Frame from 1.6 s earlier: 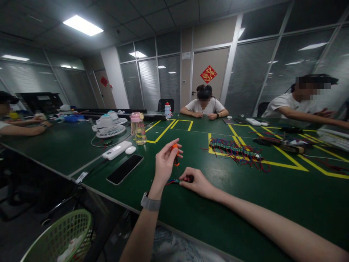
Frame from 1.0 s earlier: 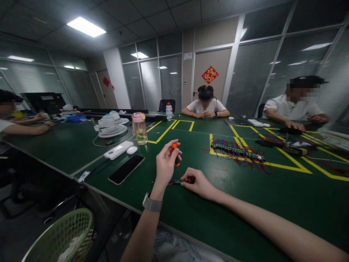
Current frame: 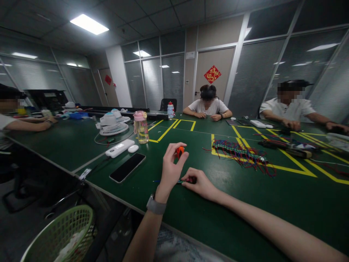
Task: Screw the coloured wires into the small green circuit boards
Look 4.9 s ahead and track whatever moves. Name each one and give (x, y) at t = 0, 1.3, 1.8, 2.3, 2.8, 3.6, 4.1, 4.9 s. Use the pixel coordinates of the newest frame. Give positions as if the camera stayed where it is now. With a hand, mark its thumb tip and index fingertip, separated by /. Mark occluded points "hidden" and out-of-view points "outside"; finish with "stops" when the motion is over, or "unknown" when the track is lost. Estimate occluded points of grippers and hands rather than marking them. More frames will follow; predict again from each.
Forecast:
left hand: (187, 152)/(186, 147) (181, 149)/(186, 144) (181, 149)/(183, 145) (184, 151)/(185, 145) (181, 149)/(185, 143) (179, 148)/(183, 141) stops

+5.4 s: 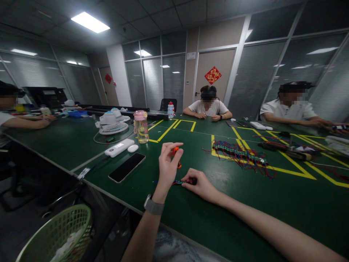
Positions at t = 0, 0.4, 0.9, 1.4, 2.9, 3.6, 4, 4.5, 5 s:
orange and black screwdriver: (178, 157) (179, 157) (180, 157) (186, 158) (188, 154) stops
left hand: (180, 149)/(182, 143) (180, 149)/(183, 142) (182, 150)/(184, 142) (192, 155)/(193, 149) (158, 166)/(147, 157) (158, 165)/(148, 156) (157, 165)/(147, 156) (155, 164)/(145, 156) (166, 170)/(164, 166)
right hand: (184, 185)/(182, 184) (184, 185)/(182, 183) (184, 184)/(182, 184) (182, 182)/(181, 174) (183, 162)/(185, 166) stops

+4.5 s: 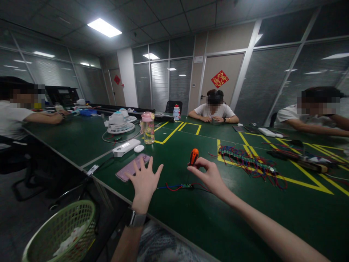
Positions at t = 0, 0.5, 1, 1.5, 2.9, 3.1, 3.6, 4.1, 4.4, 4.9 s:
orange and black screwdriver: (194, 159) (193, 158) (192, 159) (191, 160) (189, 159) (188, 160) (189, 159) (190, 161) (189, 158) (183, 158)
left hand: (161, 165)/(151, 157) (171, 172)/(169, 168) (170, 173)/(169, 168) (170, 174)/(169, 168) (182, 154)/(186, 141) (160, 153)/(155, 140) (143, 165)/(138, 150) (191, 156)/(198, 145) (195, 153)/(197, 147) (188, 150)/(189, 146)
right hand: (189, 167)/(191, 170) (189, 167)/(191, 170) (188, 167)/(190, 170) (187, 168)/(190, 171) (187, 169)/(186, 173) (187, 169)/(184, 171) (188, 168)/(183, 169) (186, 169)/(184, 170) (188, 189)/(185, 184) (187, 186)/(186, 183)

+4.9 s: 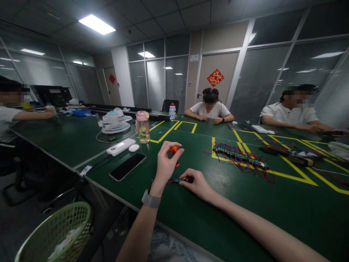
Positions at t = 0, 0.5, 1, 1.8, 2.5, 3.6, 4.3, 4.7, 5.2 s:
left hand: (180, 148)/(181, 144) (178, 146)/(182, 141) (178, 145)/(181, 140) (176, 142)/(179, 137) (179, 143)/(183, 137) (178, 143)/(182, 136) (179, 144)/(182, 140) (178, 144)/(181, 139) (178, 143)/(181, 137)
right hand: (181, 183)/(180, 180) (179, 178)/(177, 176) stops

